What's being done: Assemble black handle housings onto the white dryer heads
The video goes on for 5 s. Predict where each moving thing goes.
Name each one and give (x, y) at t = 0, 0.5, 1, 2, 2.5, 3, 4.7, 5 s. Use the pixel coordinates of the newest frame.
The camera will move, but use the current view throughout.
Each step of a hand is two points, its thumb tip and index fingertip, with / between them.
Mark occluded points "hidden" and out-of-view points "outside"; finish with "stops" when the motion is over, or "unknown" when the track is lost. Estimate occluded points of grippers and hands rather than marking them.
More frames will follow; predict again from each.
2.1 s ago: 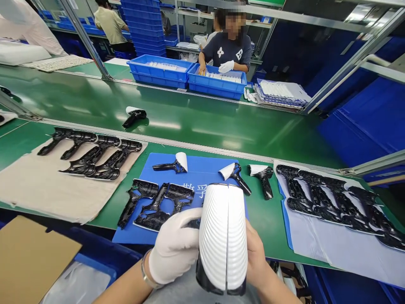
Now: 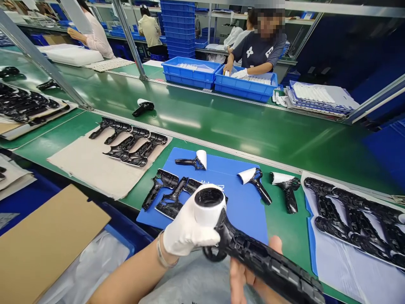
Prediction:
black and white dryer housing: (231, 239) hidden (222, 228) hidden hidden hidden hidden (228, 215)
left hand: (220, 241)/(220, 198) (221, 254)/(212, 192) (226, 278)/(214, 199) (230, 264)/(221, 210) (232, 302)/(222, 217) (238, 301)/(228, 224) (239, 273)/(232, 208) unknown
right hand: (270, 232)/(230, 277) (244, 272)/(217, 245) (232, 267)/(222, 249) (231, 255)/(224, 226) unknown

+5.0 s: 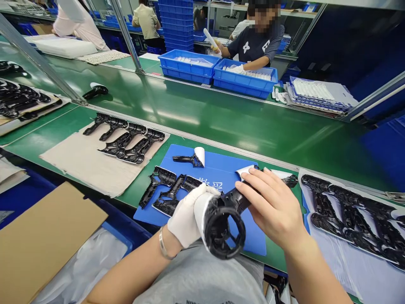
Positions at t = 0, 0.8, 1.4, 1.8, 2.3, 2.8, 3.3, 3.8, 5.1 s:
black and white dryer housing: (225, 220) (250, 122) (181, 113) stops
black and white dryer half shell: (192, 184) (194, 186) (195, 189) (198, 183) (206, 195) (218, 242) (220, 251) (215, 243) (209, 230)
black and white dryer half shell: hidden (210, 215) (209, 217) (216, 220) (246, 211) (246, 245) (246, 253) (241, 244) (219, 227)
right hand: (250, 194)/(234, 187) (247, 132)/(250, 133) (222, 190)/(214, 186) (229, 218)/(222, 209) (241, 216)/(229, 207) (235, 230)/(226, 213) (238, 234)/(225, 219) (224, 247)/(219, 214) (237, 252)/(210, 266)

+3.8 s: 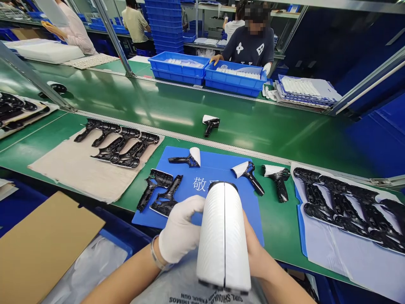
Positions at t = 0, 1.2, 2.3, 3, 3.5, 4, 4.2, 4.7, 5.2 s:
black and white dryer half shell: (212, 236) (203, 224) (207, 206) (218, 214) (220, 224) (221, 211) (221, 217) (226, 230) (230, 246)
black and white dryer half shell: (237, 236) (214, 222) (212, 194) (220, 195) (220, 202) (223, 199) (224, 199) (227, 209) (230, 223)
left hand: (214, 219)/(214, 211) (200, 198)/(210, 189) (202, 232)/(201, 179) (207, 249)/(199, 189) (207, 251)/(201, 195) (208, 231)/(241, 220) (199, 234)/(230, 233) (212, 259)/(209, 195) (212, 268)/(206, 200)
right hand: (220, 240)/(215, 210) (232, 243)/(208, 259) (226, 258)/(207, 235) (211, 245)/(216, 244) (212, 241)/(205, 233) (213, 242)/(208, 238) (212, 246)/(210, 241) (217, 237)/(211, 238) (221, 222)/(214, 206)

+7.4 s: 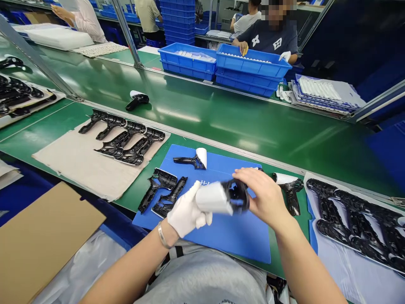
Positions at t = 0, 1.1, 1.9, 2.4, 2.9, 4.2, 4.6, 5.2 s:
black and white dryer half shell: (221, 202) (235, 129) stops
black and white dryer half shell: (223, 191) (235, 126) stops
black and white dryer half shell: (159, 184) (160, 179) (152, 190) (203, 249) (215, 276) (193, 253) (185, 251) (217, 263)
black and white dryer half shell: (168, 203) (168, 203) (194, 194) (245, 260) (251, 295) (205, 263) (195, 268) (220, 260)
left hand: (200, 179)/(217, 194) (157, 192)/(153, 189) (162, 195)/(157, 188) (202, 252)/(207, 256) (216, 265)/(219, 274) (193, 221)/(212, 217) (203, 214)/(219, 213) (215, 243)/(212, 219)
right hand: (241, 186)/(234, 175) (199, 177)/(191, 171) (206, 199)/(196, 201) (228, 251)/(220, 232) (229, 261)/(215, 260) outside/(232, 268) unknown

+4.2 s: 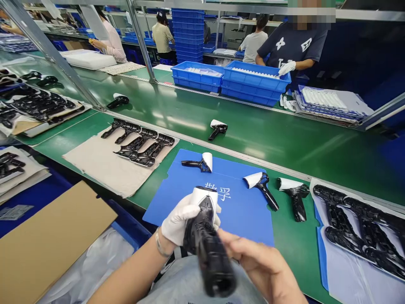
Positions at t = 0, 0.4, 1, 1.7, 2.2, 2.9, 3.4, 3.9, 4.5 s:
black and white dryer half shell: (201, 230) (195, 228) (222, 238) (223, 221) (226, 225) (232, 235) (239, 251) (246, 267) (243, 281)
black and white dryer half shell: (211, 230) (204, 235) (226, 230) (225, 205) (226, 202) (232, 211) (239, 225) (245, 242) (241, 253)
left hand: (201, 206)/(217, 208) (209, 203)/(223, 204) (219, 222)/(217, 207) (218, 246)/(206, 192) (220, 259)/(207, 199) (223, 283)/(212, 207) (221, 250)/(218, 217) (228, 275)/(221, 220) (228, 302)/(221, 225)

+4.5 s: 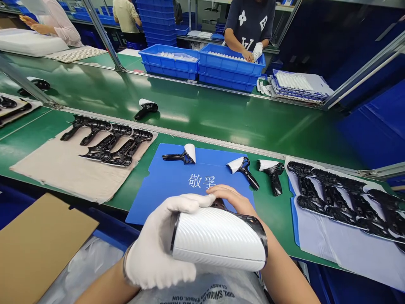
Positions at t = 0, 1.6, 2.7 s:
black and white dryer half shell: (218, 259) (202, 228) hidden
black and white dryer half shell: (218, 234) (207, 216) hidden
left hand: (202, 282)/(192, 213) (185, 197)/(197, 185) (171, 167)/(171, 161)
right hand: (215, 214)/(208, 198) (236, 199)/(221, 201) unknown

